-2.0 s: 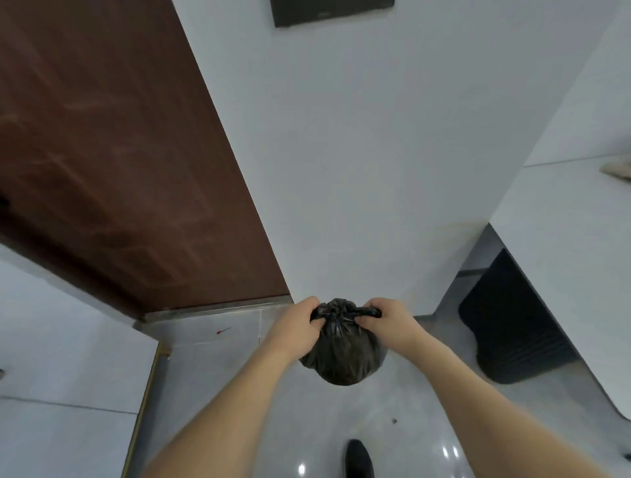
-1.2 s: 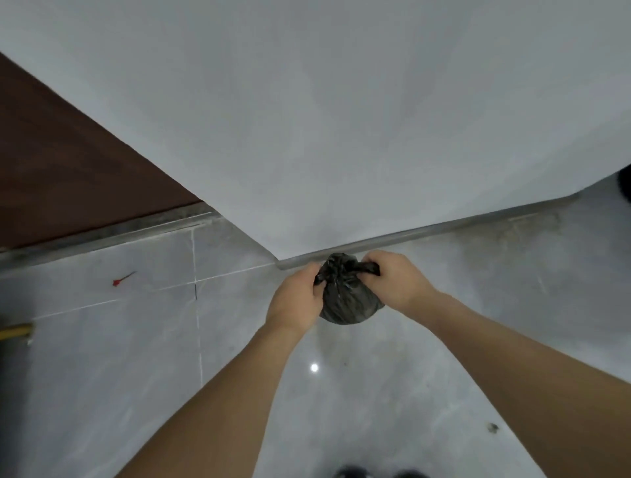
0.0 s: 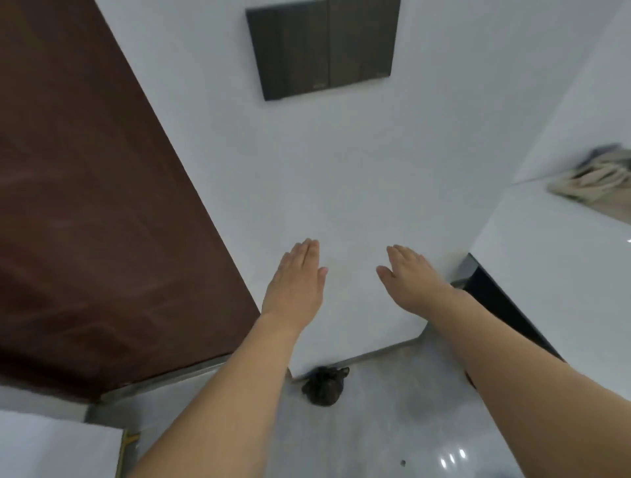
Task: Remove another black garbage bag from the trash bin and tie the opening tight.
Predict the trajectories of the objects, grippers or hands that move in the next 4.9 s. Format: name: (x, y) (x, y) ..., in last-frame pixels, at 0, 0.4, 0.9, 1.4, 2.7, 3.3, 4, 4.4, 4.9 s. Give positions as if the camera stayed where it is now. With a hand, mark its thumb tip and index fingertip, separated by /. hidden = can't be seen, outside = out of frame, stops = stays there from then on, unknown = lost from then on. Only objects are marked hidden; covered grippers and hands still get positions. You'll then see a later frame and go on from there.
left hand: (321, 263)/(310, 235) (344, 227)/(333, 191) (523, 261)/(522, 217) outside unknown
right hand: (382, 265)/(390, 247) (397, 238)/(411, 212) (614, 317)/outside outside unknown

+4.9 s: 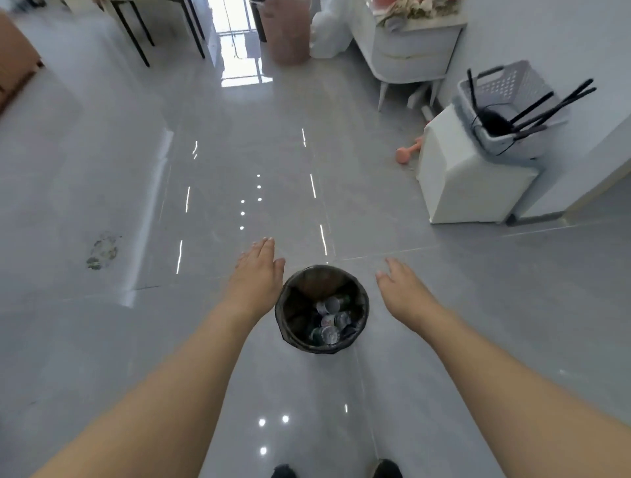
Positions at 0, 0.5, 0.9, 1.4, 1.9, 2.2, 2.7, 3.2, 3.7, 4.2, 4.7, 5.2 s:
black garbage bag with bottles: (321, 309) (321, 309) (321, 309) (320, 316) (321, 316) (322, 316) (323, 315) (327, 315) (326, 307) (388, 269) (430, 310) (430, 327)
left hand: (280, 259)/(270, 238) (264, 311)/(260, 314) (276, 315)/(278, 318) (272, 329)/(278, 331) (280, 326)/(284, 332) (280, 325)/(286, 332) (280, 321)/(284, 330) (283, 317)/(287, 323) (281, 266)/(293, 260) (363, 225)/(380, 227) (406, 275)/(410, 278) (429, 289)/(414, 272)
right hand: (381, 271)/(389, 258) (364, 312)/(364, 316) (364, 317)/(361, 322) (366, 328)/(362, 332) (362, 330)/(353, 329) (356, 331)/(353, 332) (371, 324)/(366, 325) (366, 312)/(363, 317) (374, 262)/(372, 258) (467, 248)/(479, 245) (479, 274)/(484, 266) (510, 311)/(507, 299)

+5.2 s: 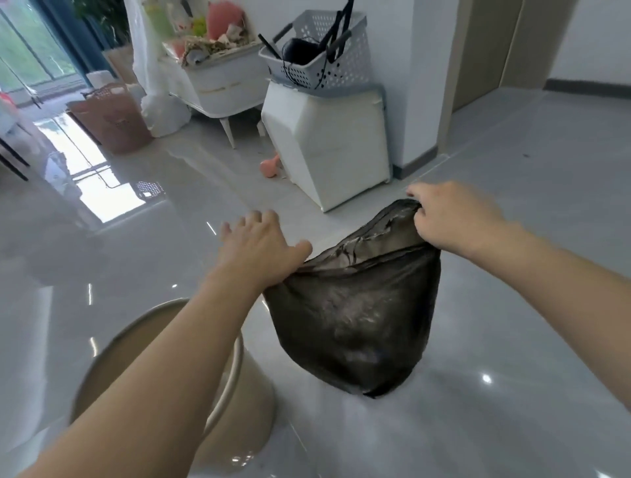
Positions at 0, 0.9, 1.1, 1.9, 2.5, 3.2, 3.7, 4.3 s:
black garbage bag with bottles: (355, 310) (387, 318) (381, 334) (362, 367) (386, 423) (380, 445) (383, 430) (379, 390)
left hand: (303, 242)/(276, 234) (354, 285)/(347, 279) (356, 294)/(350, 293) (335, 348)/(317, 327) (340, 403)/(333, 393) (300, 409)/(295, 402) (320, 438)/(309, 431) (326, 390)/(330, 386)
right hand: (427, 205)/(414, 196) (438, 202)/(432, 214) (415, 217)/(407, 230) (393, 291)/(396, 295) (446, 417)/(485, 411) unknown

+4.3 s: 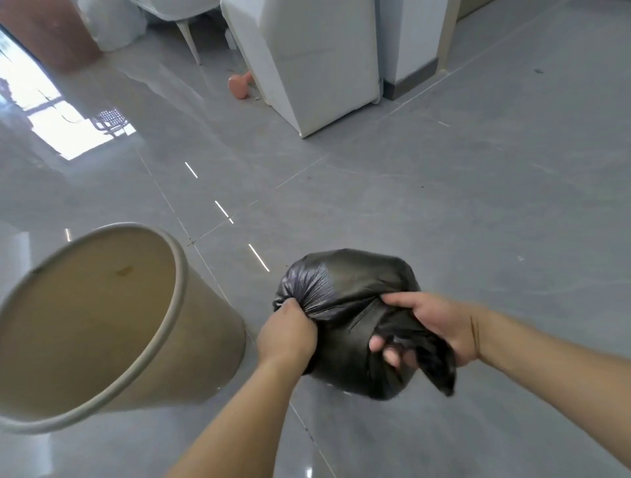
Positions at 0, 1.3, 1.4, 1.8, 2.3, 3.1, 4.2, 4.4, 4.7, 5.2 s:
black garbage bag with bottles: (350, 320) (323, 289) (325, 293) (339, 303) (339, 298) (329, 340) (343, 351) (339, 353) (342, 342) (347, 349)
left hand: (293, 322)/(299, 318) (330, 371)/(336, 357) (330, 375)/(336, 359) (319, 367)/(327, 369) (299, 302)/(282, 309) (300, 258)/(303, 264) (303, 284)/(301, 299) (307, 289)/(306, 305) (313, 301)/(305, 290) (308, 318)/(313, 305)
right hand: (378, 299)/(376, 353) (349, 246)/(327, 235) (350, 240)/(334, 233) (341, 261)/(337, 266) (322, 283)/(307, 276) (327, 338)/(322, 348) (349, 308)/(345, 303) (351, 303)/(329, 291) (347, 312)/(353, 308) (344, 299)/(353, 309)

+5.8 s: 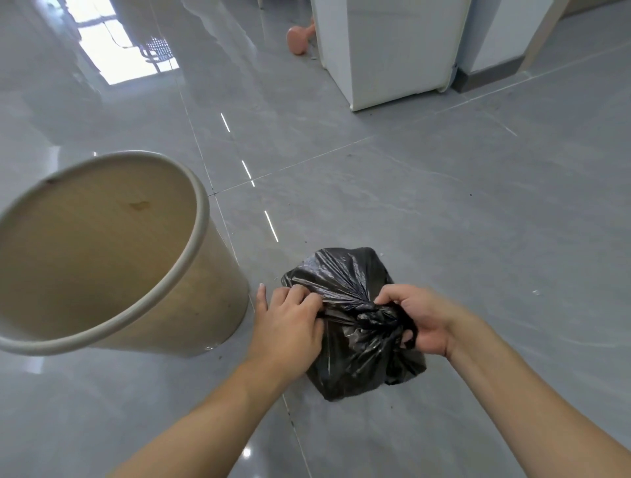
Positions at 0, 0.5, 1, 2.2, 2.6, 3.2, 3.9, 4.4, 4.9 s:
black garbage bag with bottles: (355, 325) (356, 325) (360, 326) (363, 340) (371, 331) (334, 341) (345, 366) (345, 366) (359, 360)
left hand: (321, 312)/(322, 307) (313, 316)/(320, 284) (331, 300)/(328, 311) (311, 319)/(292, 335) (343, 356)/(326, 362) (329, 283)/(330, 287) (312, 291)/(316, 300) (325, 280)/(330, 288) (327, 298)/(329, 306)
right hand: (373, 310)/(379, 311) (371, 292)/(364, 309) (375, 282)/(371, 301) (374, 316)/(411, 348) (394, 284)/(394, 290) (344, 319)/(344, 324) (333, 329)/(344, 327) (345, 325)/(355, 324) (351, 323)/(341, 310)

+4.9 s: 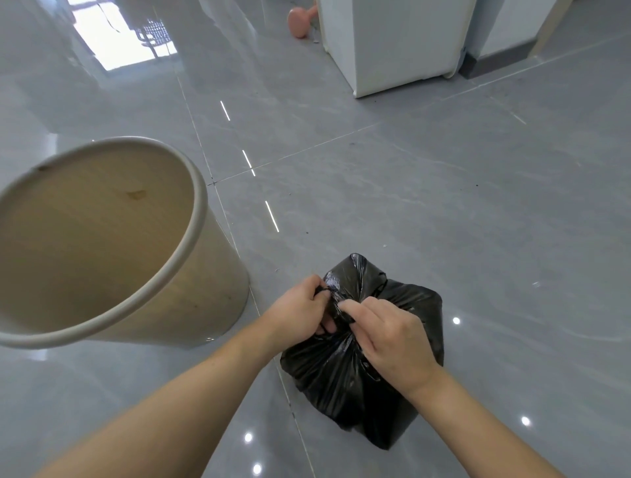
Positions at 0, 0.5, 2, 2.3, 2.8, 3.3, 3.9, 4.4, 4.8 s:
black garbage bag with bottles: (362, 353) (359, 350) (369, 344) (371, 346) (363, 354) (364, 351) (357, 350) (352, 351) (342, 357)
left hand: (329, 289)/(331, 298) (330, 334)/(320, 311) (312, 335)/(316, 311) (313, 334)/(316, 309) (298, 323)/(306, 307) (339, 326)/(338, 315) (327, 299)/(329, 303) (306, 318)/(298, 329) (292, 330)/(312, 329)
right hand: (354, 316)/(343, 302) (354, 309)/(365, 310) (363, 289)/(370, 311) (364, 288)/(365, 300) (377, 319)/(364, 308) (379, 319)/(363, 298) (391, 312)/(369, 298) (402, 310)/(373, 295) (371, 313)/(368, 311)

